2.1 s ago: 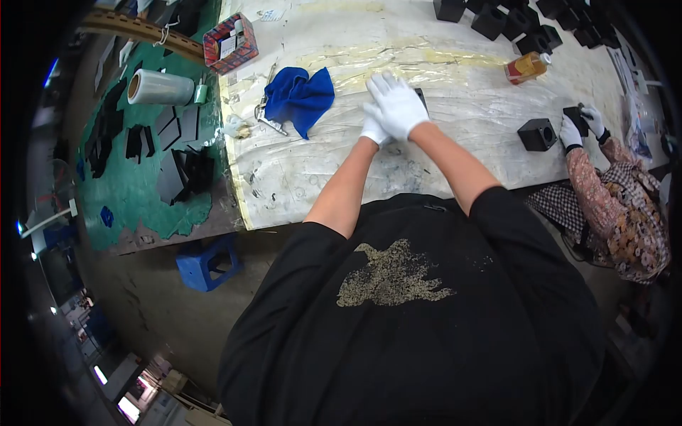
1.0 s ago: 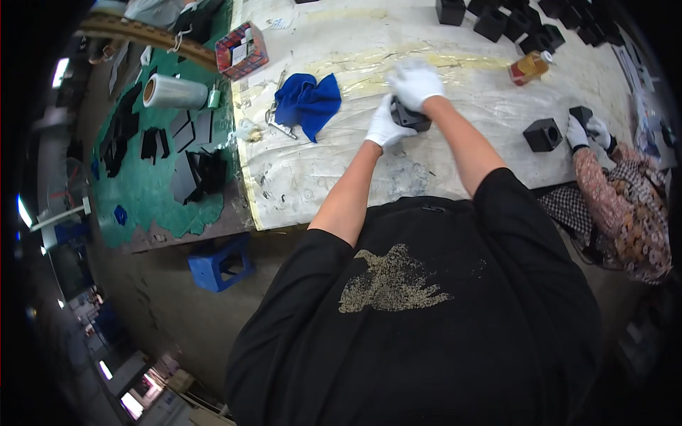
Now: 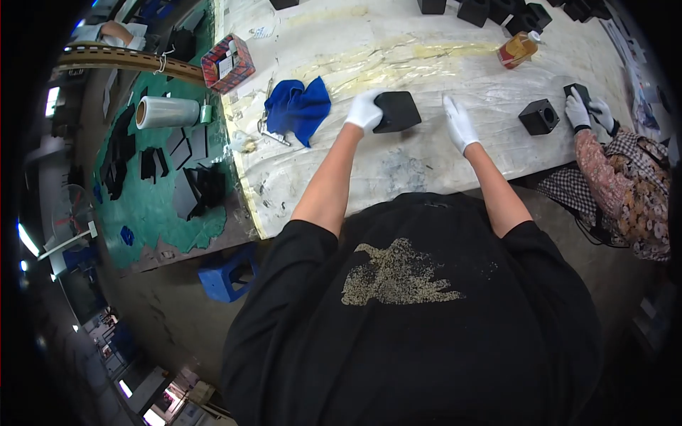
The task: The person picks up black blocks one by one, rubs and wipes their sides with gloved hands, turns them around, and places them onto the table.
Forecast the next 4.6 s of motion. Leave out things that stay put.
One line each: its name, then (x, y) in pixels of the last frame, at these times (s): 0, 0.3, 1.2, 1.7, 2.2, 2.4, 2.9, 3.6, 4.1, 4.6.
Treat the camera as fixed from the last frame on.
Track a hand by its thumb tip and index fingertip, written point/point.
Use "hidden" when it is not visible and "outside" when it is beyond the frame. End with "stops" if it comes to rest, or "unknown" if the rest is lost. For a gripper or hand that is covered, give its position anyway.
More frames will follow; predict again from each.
black block with round hole: (395, 112) (377, 132) (402, 116) (388, 131) (395, 125) (399, 128) (397, 133) (372, 139) (376, 137) (378, 138)
left hand: (379, 108)/(389, 95) (373, 121)/(374, 106) (422, 134)/(403, 96) (402, 147)/(389, 115) (397, 143)/(382, 116) (400, 147)/(381, 115) (395, 152)/(381, 118) (387, 156)/(354, 124) (384, 161)/(360, 128) (381, 150)/(361, 128)
right hand: (438, 98)/(441, 96) (356, 110)/(359, 92) (387, 104)/(396, 82) (371, 111)/(376, 86) (358, 106)/(366, 87) (389, 106)/(397, 85) (413, 124)/(412, 111) (364, 125)/(365, 107) (377, 114)/(375, 101) (396, 116)/(397, 102)

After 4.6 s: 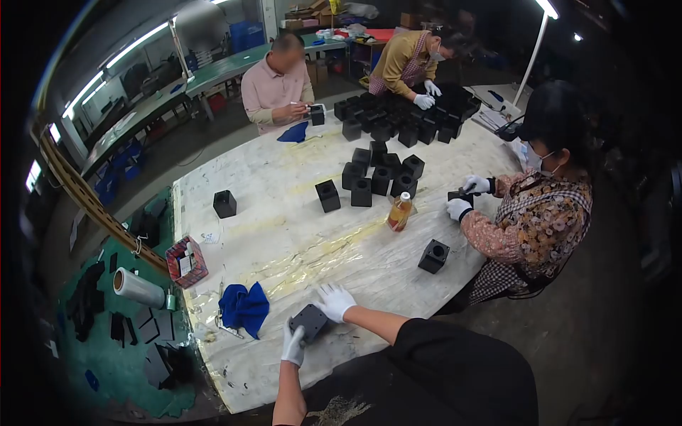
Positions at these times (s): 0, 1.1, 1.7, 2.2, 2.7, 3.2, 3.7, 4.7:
black block with round hole: (309, 324) (315, 329) (299, 324) (313, 312) (343, 280) (327, 303) (330, 321) (348, 316)
left hand: (312, 332)/(295, 319) (320, 342)/(309, 323) (288, 340)/(295, 304) (306, 322)/(291, 287) (363, 300)/(311, 272) (343, 310)/(308, 267) (330, 327)/(303, 290) (348, 320)/(351, 290)
right hand: (318, 305)/(317, 293) (347, 297)/(343, 291) (310, 297)/(297, 281) (329, 295)/(315, 297) (355, 285)/(344, 278) (309, 289)/(306, 270) (314, 290)/(306, 278) (353, 299)/(350, 296)

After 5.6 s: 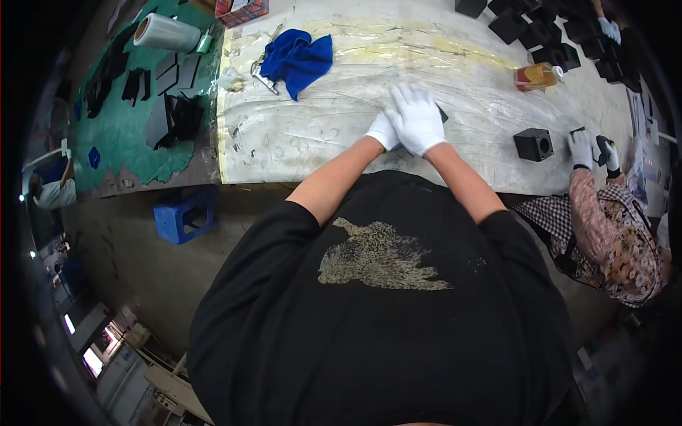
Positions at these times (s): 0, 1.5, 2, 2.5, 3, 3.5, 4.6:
black block with round hole: (424, 120) (402, 113) (400, 121) (425, 111) (422, 134) hidden (460, 144)
left hand: (409, 126)/(414, 108) (411, 113)/(418, 103) (434, 127)/(441, 108) (417, 100)/(420, 95) (432, 142)/(433, 105) (438, 133)/(430, 100) (442, 143)/(445, 111)
right hand: (400, 106)/(404, 88) (490, 106)/(469, 106) (436, 89)/(429, 61) (473, 106)/(478, 103) (424, 108)/(437, 94) (421, 106)/(431, 86) (466, 151)/(468, 141)

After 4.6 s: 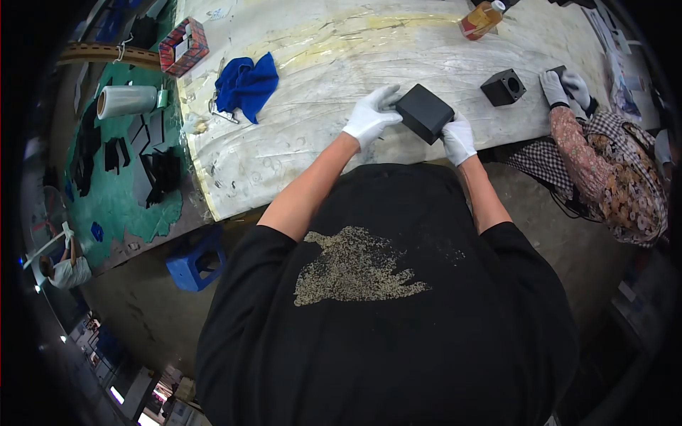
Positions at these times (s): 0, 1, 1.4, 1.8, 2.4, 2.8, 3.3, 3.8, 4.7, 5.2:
black block with round hole: (424, 113) (385, 115) (367, 116) (387, 79) (531, 34) (527, 30) (522, 16) stops
black block with round hole: outside outside outside outside outside outside outside (277, 2) (397, 112) (398, 105)
left hand: (401, 118)/(396, 85) (374, 91)/(393, 85) (354, 75)/(381, 76) (349, 55)/(388, 55) (395, 63)/(388, 51) (359, 37)/(350, 33) outside (269, 9)/(268, 4) (383, 107)/(380, 98) (381, 104)/(384, 91)
right hand: (434, 118)/(433, 108) (349, 86)/(347, 54) (362, 73)/(368, 44) (406, 94)/(410, 63) (535, 48)/(530, 43) (536, 31)/(535, 37) (542, 25)/(544, 33) (519, 21)/(522, 15) (368, 83)/(383, 60) (395, 67)/(411, 50)

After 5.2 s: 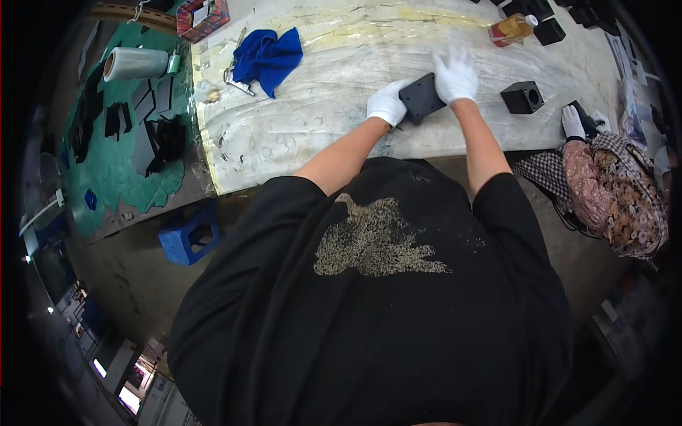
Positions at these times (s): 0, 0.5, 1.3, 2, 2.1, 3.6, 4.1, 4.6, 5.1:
black block with round hole: (422, 98) (417, 100) (412, 102) (425, 96) (427, 94) (418, 95) (409, 95) (418, 94) (418, 104)
left hand: (405, 95)/(410, 83) (407, 95)/(408, 82) (405, 94)/(407, 85) (408, 95)/(415, 77) (409, 93)/(423, 76) (404, 95)/(409, 79) (402, 95)/(407, 78) (405, 94)/(411, 77) (406, 97)/(411, 82)
right hand: (425, 61)/(441, 47) (403, 69)/(419, 47) (402, 66)/(416, 45) (451, 73)/(466, 63) (463, 84)/(477, 77) (411, 53)/(423, 35) (404, 64)/(415, 48) (418, 41)/(428, 42) (429, 84)/(443, 71)

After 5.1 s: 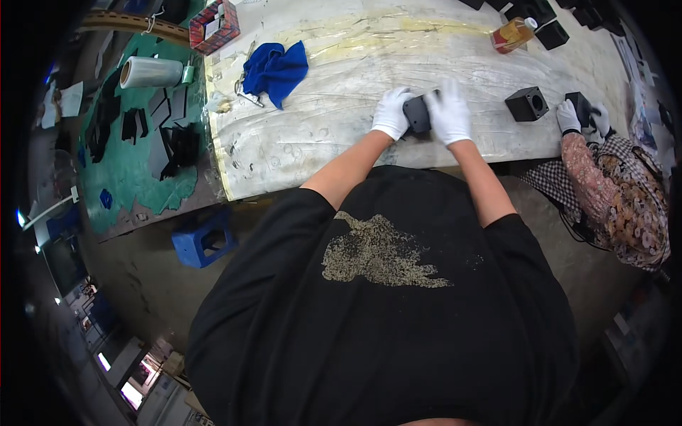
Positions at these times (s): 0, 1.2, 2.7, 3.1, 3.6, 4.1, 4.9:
left hand: (408, 108)/(412, 93) (409, 108)/(412, 97) (409, 114)/(417, 103) (408, 112)/(417, 101) (433, 112)/(439, 97) (440, 129)/(446, 100) (440, 106)/(447, 96)
right hand: (428, 94)/(443, 81) (424, 80)/(435, 66) (414, 74)/(430, 59) (448, 87)/(459, 82) (449, 89)/(447, 69) (419, 73)/(417, 40) (435, 49)/(435, 28)

